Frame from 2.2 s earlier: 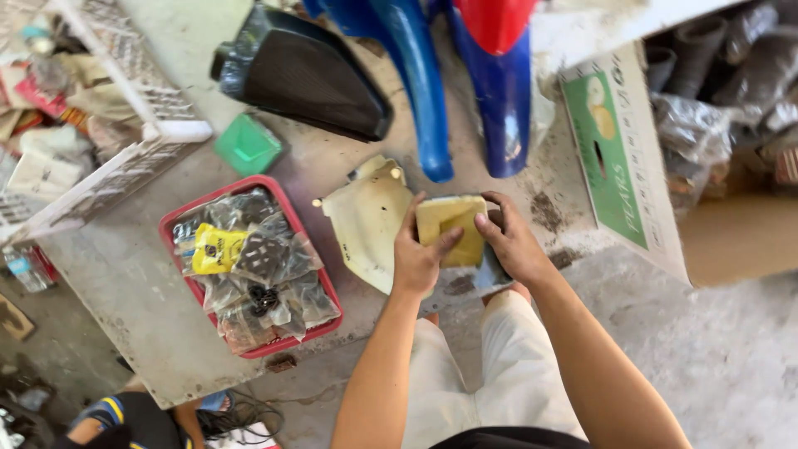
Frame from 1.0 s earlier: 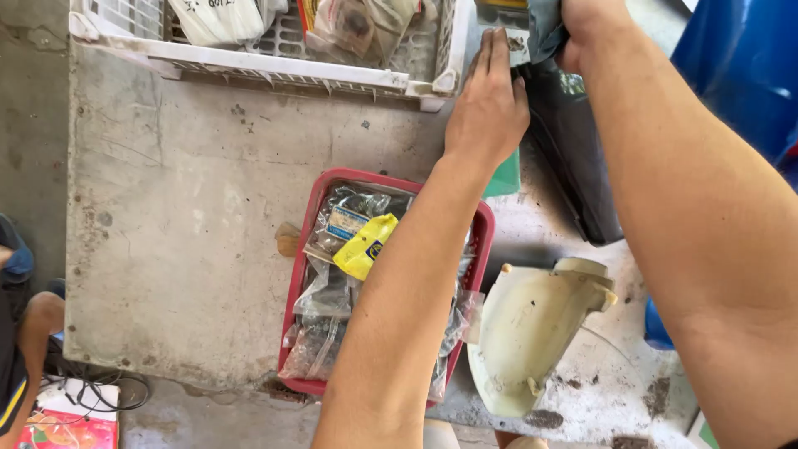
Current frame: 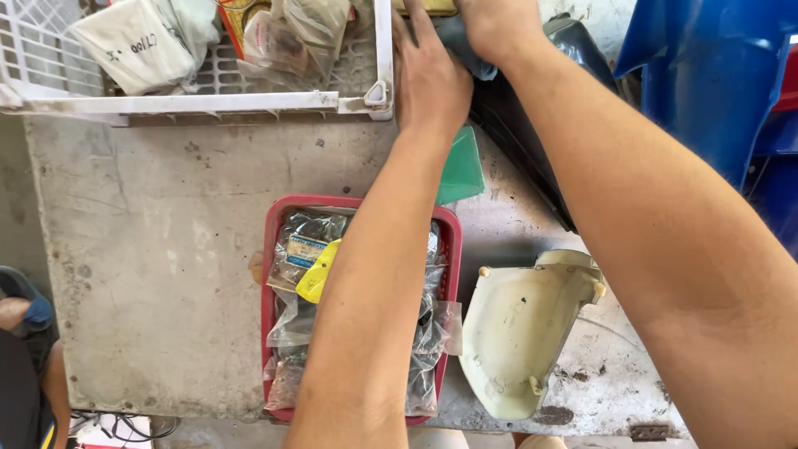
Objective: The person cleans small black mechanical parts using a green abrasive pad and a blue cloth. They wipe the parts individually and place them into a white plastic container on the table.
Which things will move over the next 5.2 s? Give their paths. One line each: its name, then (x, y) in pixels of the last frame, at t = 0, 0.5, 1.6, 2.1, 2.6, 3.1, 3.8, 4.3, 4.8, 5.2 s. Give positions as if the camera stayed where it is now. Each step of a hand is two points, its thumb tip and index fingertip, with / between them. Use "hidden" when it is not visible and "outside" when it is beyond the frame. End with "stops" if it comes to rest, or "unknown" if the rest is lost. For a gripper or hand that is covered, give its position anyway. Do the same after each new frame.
yellow-lidded plastic container: (428, 6) (413, 14) outside stops
green square lid: (459, 168) (459, 168) (459, 168) (452, 184) (436, 165) (509, 247) (617, 401) (625, 385) (647, 386) (634, 379)
clear square plastic container: hidden hidden hidden hidden (500, 182) (603, 301) (667, 430) (676, 420) (661, 413) (631, 406)
blue cloth: (465, 47) (471, 27) (496, 52) (488, 246) (484, 277) (572, 374) outside (660, 442) outside (647, 441)
pile of small black round parts: hidden hidden hidden hidden hidden hidden hidden hidden (614, 377) (591, 375)
left hand: (447, 58)/outside (462, 49)/outside (458, 79)/(426, 9) (456, 202)/(415, 170) (507, 201)/(421, 128) (628, 333)/(561, 216) (655, 429)/(631, 387) (686, 425)/(653, 384) (661, 393)/(632, 359) (614, 381)/(605, 358)
right hand: outside (466, 10)/(488, 19) (494, 14)/outside (483, 209)/(491, 193) (479, 250)/(503, 203) (579, 340)/(613, 295) outside/(695, 424) (645, 437)/(687, 408) (688, 448)/(678, 421) (650, 420)/(669, 399)

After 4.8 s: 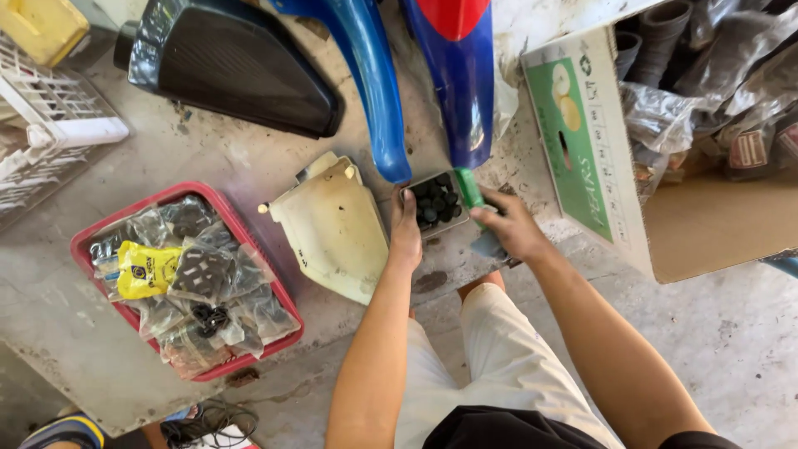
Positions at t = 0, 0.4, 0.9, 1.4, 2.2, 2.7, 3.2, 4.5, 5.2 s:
green square lid: (469, 190) (484, 191) (468, 197) (468, 197) (468, 197) (468, 197) (468, 192) (396, 217) (396, 217)
clear square plastic container: (435, 205) (430, 217) (381, 241) (348, 245) (345, 242) (384, 246) (421, 212) (331, 252) (335, 244)
blue cloth: (490, 244) (488, 236) (398, 272) (355, 273) (361, 262) (403, 273) (458, 224) (338, 262) (340, 255)
pile of small black round parts: (435, 203) (430, 216) (378, 243) (335, 229) (320, 211) stops
left hand: (409, 189)/(404, 179) (393, 208)/(397, 195) (334, 239)/(345, 226) (304, 256)/(300, 245) (291, 255)/(298, 247) (332, 238)/(341, 237) (395, 226)/(387, 189) (281, 246)/(302, 252) (292, 239)/(309, 234)
right hand: (469, 217)/(466, 200) (467, 217)/(492, 186) (382, 295)/(375, 214) (321, 262)/(342, 218) (319, 231)/(349, 248) (371, 261)/(375, 214) (451, 219)/(473, 182) (287, 231)/(320, 256) (296, 217)/(324, 247)

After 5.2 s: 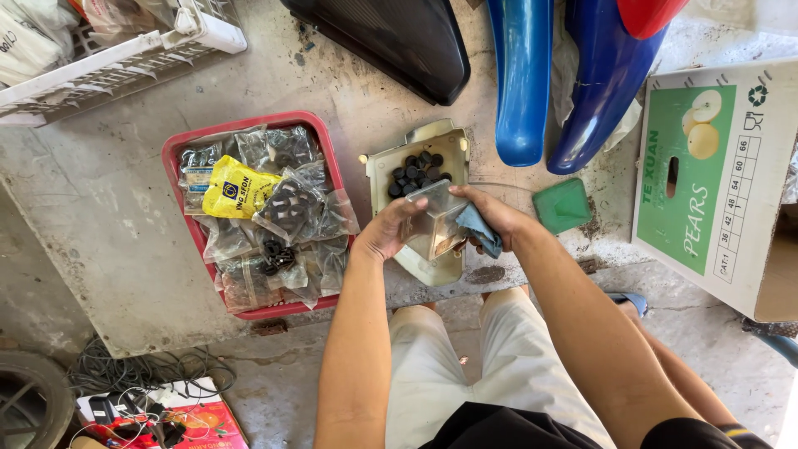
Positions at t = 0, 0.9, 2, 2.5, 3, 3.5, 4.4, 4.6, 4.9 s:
green square lid: (561, 206) (571, 207) (503, 169) stops
clear square plastic container: (435, 218) (506, 221) (574, 216) (608, 208) (569, 198) stops
blue cloth: (480, 229) (550, 246) (606, 251) (620, 235) (437, 219) (423, 211) (430, 258) (450, 309) outside
handful of small black round parts: hidden hidden hidden hidden hidden (411, 191) (403, 226) (429, 278) (473, 437)
left hand: (424, 201)/(433, 201) (521, 262)/(500, 230) (569, 244)/(592, 195) (581, 235)/(601, 183) (418, 206)/(399, 179) (400, 198)/(398, 183) (397, 206)/(412, 204) (428, 270)/(435, 253) (474, 404)/(475, 378)
right hand: (448, 179)/(460, 218) (542, 233)/(571, 210) (609, 220)/(610, 213) (637, 218)/(645, 200) (435, 203)/(435, 185) (423, 201)/(420, 177) (415, 243)/(408, 219) (433, 300)/(424, 266) outside

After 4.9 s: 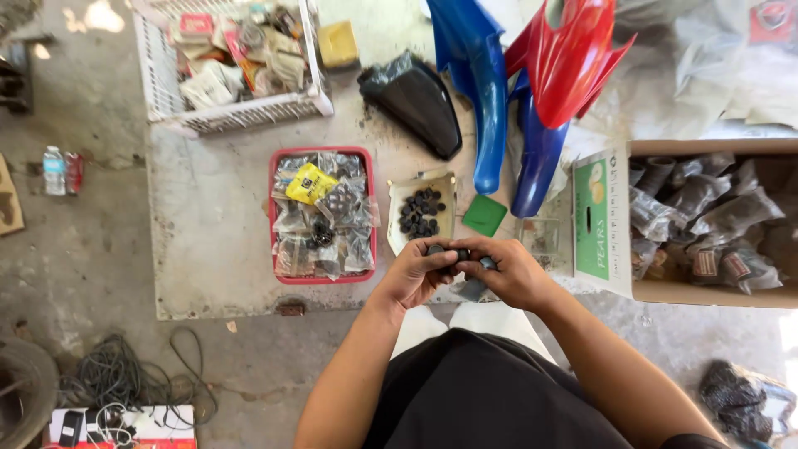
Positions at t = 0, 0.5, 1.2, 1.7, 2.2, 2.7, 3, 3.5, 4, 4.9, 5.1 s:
blue cloth: (474, 282) (508, 335) (540, 352) (502, 277) (562, 247) (535, 256) (507, 312) (501, 308) (523, 325) (527, 305) (523, 298)
handful of small black round parts: (451, 254) (483, 292) (498, 303) (469, 298) (485, 306) (489, 303) (479, 327) (485, 332) (476, 322) (498, 322) (493, 323)
left hand: (453, 254)/(455, 244) (484, 282)/(485, 270) (489, 283)/(500, 274) (497, 284)/(495, 285) (496, 287)/(499, 292) (486, 285)/(495, 295) (491, 286)/(498, 296) (488, 301)/(507, 309) (478, 280)/(495, 295) (496, 289)/(507, 307) (515, 299)/(517, 311)
right hand: (455, 265)/(446, 243) (500, 312)/(498, 286) (530, 313)/(508, 290) (508, 300)/(517, 275) (552, 273)/(547, 278) (542, 274)/(544, 247) (516, 316)/(507, 285) (519, 301)/(515, 288) (520, 330)/(523, 293) (521, 301)/(516, 287) (537, 289)/(528, 275)

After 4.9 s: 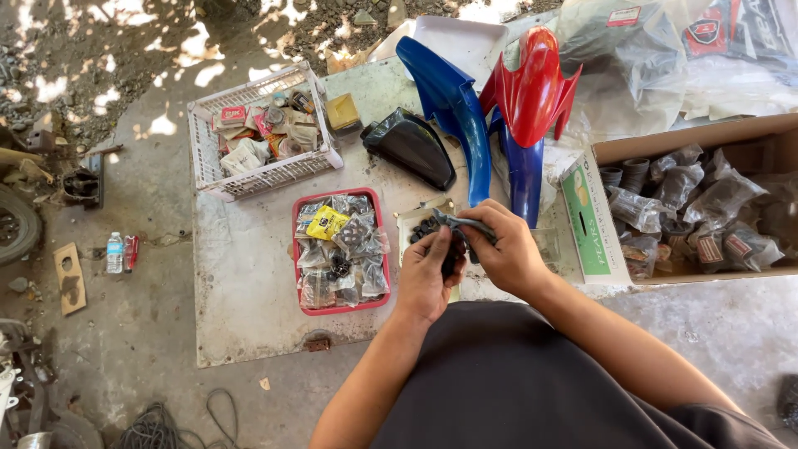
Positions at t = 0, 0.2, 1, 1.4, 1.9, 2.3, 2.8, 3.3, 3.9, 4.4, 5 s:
blue cloth: (464, 227) (465, 228) (562, 268) (556, 285) (560, 246) (505, 209) (490, 202) (492, 222) (503, 220) (492, 230) (510, 195)
handful of small black round parts: (453, 253) (451, 258) (537, 243) (532, 262) (528, 249) (499, 241) (486, 242) (492, 250) (500, 260) (495, 252) (490, 242)
left hand: (446, 227)/(457, 242) (462, 235)/(468, 247) (548, 227)/(545, 234) (539, 248)/(540, 256) (533, 245)/(538, 238) (503, 228)/(505, 215) (494, 227)/(490, 217) (490, 232)/(492, 222) (507, 238)/(504, 235) (497, 235)/(498, 222) (502, 225)/(499, 217)
right hand: (459, 225)/(454, 216) (473, 219)/(465, 211) (553, 238)/(552, 238) (555, 257)/(554, 261) (562, 240)/(565, 228) (520, 225)/(512, 192) (497, 204)/(487, 194) (510, 226)/(493, 210) (518, 225)/(505, 211) (510, 231)/(493, 218) (532, 194)/(530, 166)

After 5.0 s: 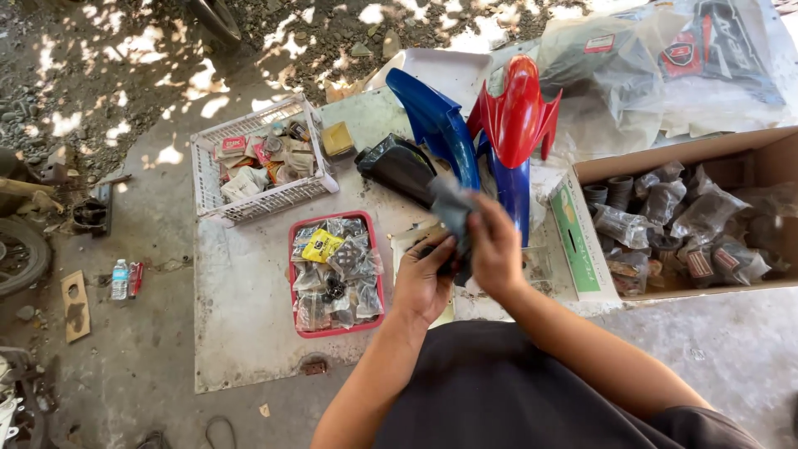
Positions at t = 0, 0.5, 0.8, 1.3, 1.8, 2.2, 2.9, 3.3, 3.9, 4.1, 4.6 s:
blue cloth: (453, 215) (460, 247) (527, 248) (540, 303) (530, 309) (527, 269) (467, 239) (460, 270) (505, 242) (486, 259) (485, 254)
handful of small black round parts: (443, 258) (438, 260) (462, 245) (511, 281) (507, 291) (496, 275) (468, 280) (466, 294) (466, 287) (463, 291) (465, 284)
left hand: (453, 241)/(450, 235) (472, 253)/(468, 250) (477, 239)/(475, 231) (512, 259)/(521, 269) (513, 273)/(516, 281) (499, 262)/(500, 255) (472, 263)/(470, 258) (471, 274)/(471, 277) (475, 268)/(479, 267) (470, 264)/(478, 266) (477, 274)/(481, 271)
right hand: (473, 213)/(467, 188) (466, 222)/(457, 214) (532, 229)/(519, 213) (530, 272)/(526, 275) (532, 279)/(529, 278) (534, 268)/(539, 245) (471, 240)/(461, 233) (464, 265)/(464, 264) (511, 243)/(503, 223) (491, 248)/(494, 255) (502, 258)/(489, 236)

